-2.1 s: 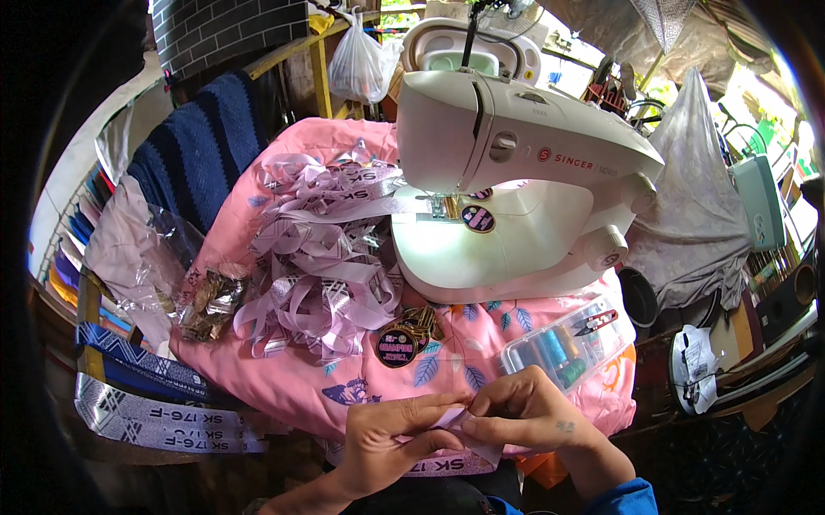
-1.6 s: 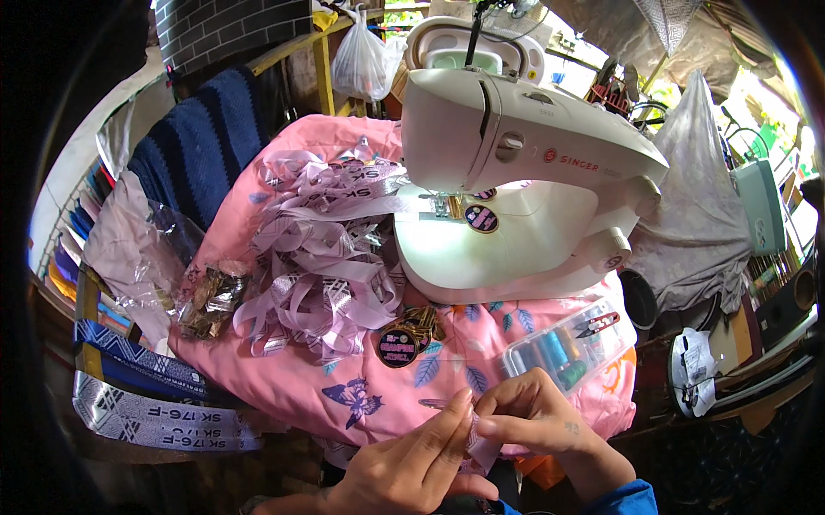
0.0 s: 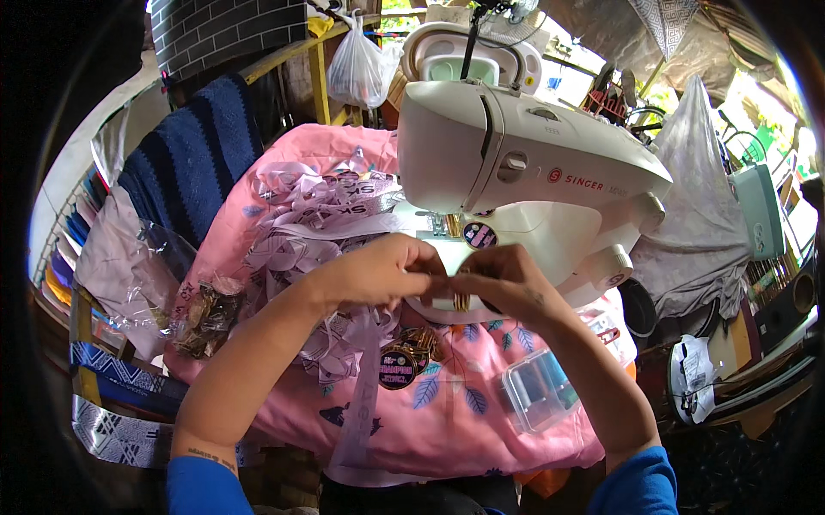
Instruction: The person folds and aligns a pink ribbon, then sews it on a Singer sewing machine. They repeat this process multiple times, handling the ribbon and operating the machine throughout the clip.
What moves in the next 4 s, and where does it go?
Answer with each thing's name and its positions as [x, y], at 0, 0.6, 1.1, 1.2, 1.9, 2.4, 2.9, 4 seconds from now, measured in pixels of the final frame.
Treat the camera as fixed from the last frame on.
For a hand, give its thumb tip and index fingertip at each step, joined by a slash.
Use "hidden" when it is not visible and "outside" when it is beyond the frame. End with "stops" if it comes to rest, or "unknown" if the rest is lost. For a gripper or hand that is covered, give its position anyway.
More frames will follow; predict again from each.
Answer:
pink printed ribbon: [366, 367] [360, 356] [362, 353] [362, 354] [360, 349] [361, 348] [358, 347] [361, 213]
gold medal with black and pink face: [463, 297] [459, 242] [474, 234] [476, 236] [475, 231] [477, 228] [470, 225] [484, 226]
left hand: [440, 291]/[443, 290] [419, 243]/[430, 237] [423, 240]/[431, 230] [424, 238]/[433, 228] [419, 233]/[425, 225] [417, 231]/[425, 221] [413, 225]/[424, 216] [422, 514]/[424, 507]
right hand: [456, 284]/[460, 297] [452, 234]/[464, 224] [462, 228]/[468, 205] [468, 223]/[471, 205] [467, 216]/[470, 202] [469, 212]/[473, 200] [468, 210]/[476, 198] [487, 487]/[479, 479]

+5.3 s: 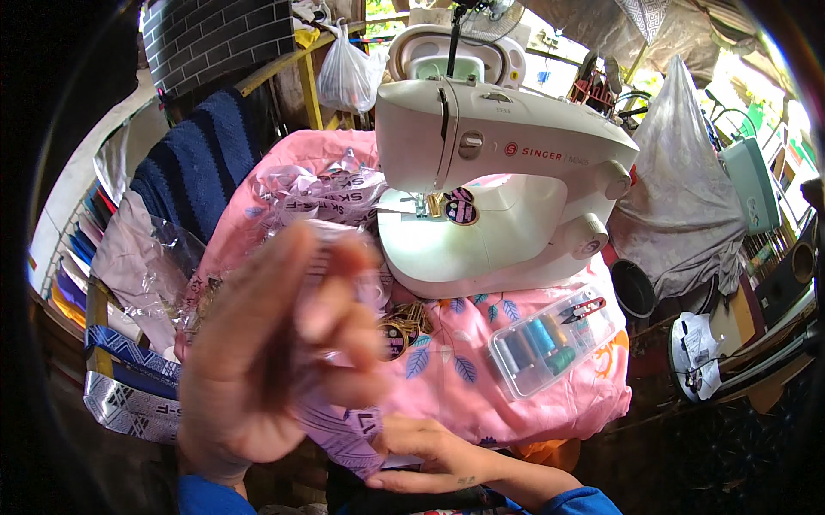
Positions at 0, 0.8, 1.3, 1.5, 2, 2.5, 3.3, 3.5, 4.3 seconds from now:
pink printed ribbon: [333, 406] [368, 380] [322, 387] [334, 389] [342, 393] [342, 393] [350, 414] [353, 417] [392, 438]
left hand: [243, 223]/[332, 243] [278, 342]/[265, 332] [473, 424]/[470, 411] [450, 431]/[446, 424] [481, 438]/[488, 426] [480, 440]/[490, 428] [487, 432]/[504, 444] [482, 434]/[501, 447] [396, 335]/[395, 331]
right hand: [377, 491]/[375, 471] [496, 409]/[492, 403] [504, 421]/[504, 407] [516, 418]/[523, 407] [514, 418]/[535, 397] [523, 415]/[545, 380] [530, 404]/[487, 386] [529, 411]/[504, 415] [487, 381]/[476, 393]

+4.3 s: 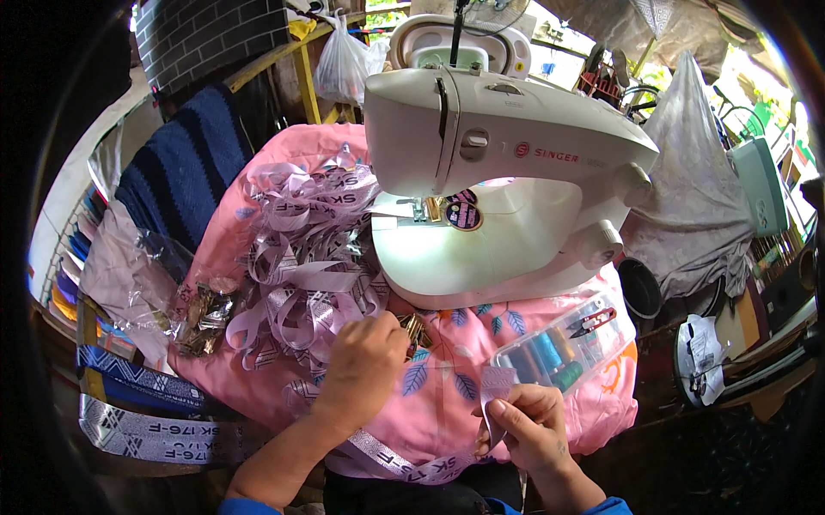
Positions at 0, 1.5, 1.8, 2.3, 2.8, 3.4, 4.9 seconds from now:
pink printed ribbon: [393, 460] [400, 463] [410, 466] [418, 469] [329, 431] [317, 385] [339, 343]
gold medal with black and pink face: [393, 348] hidden [456, 396] [444, 394] [433, 392] [462, 336] [461, 226]
left hand: [400, 347]/[399, 343] [433, 429]/[432, 386] [437, 431]/[443, 401] [439, 447]/[455, 416] [431, 413]/[432, 403] [416, 312]/[424, 315] [396, 233]/[405, 222]
right hand: [495, 405]/[483, 416] [455, 420]/[449, 428] [454, 422]/[448, 430] [472, 419]/[459, 443] [441, 413]/[445, 413] [433, 303]/[434, 318] [442, 217]/[461, 212]

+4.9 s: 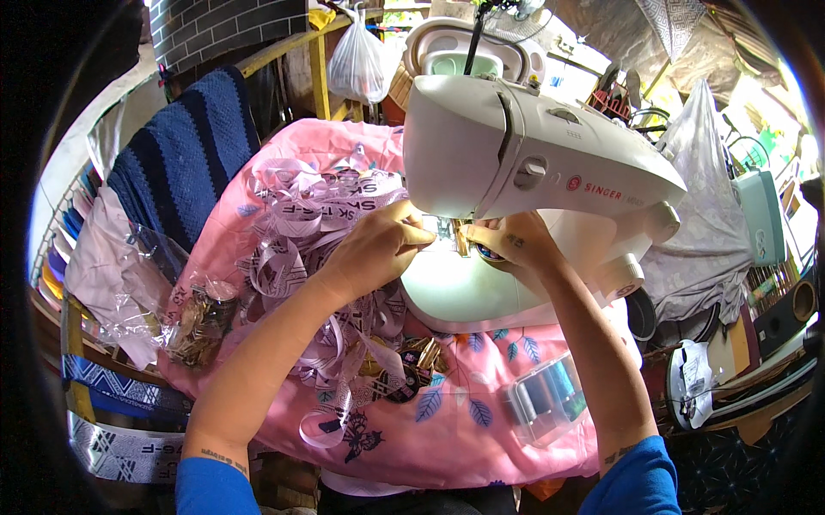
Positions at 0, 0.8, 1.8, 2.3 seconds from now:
pink printed ribbon: [348, 360] [349, 358] [355, 340] [330, 220]
left hand: [418, 250]/[429, 238] [411, 242]/[432, 233] [416, 237]/[423, 207] [244, 216]/[231, 169]
right hand: [466, 235]/[485, 232] [466, 223]/[477, 222] [479, 221]/[493, 216] outside/[462, 505]

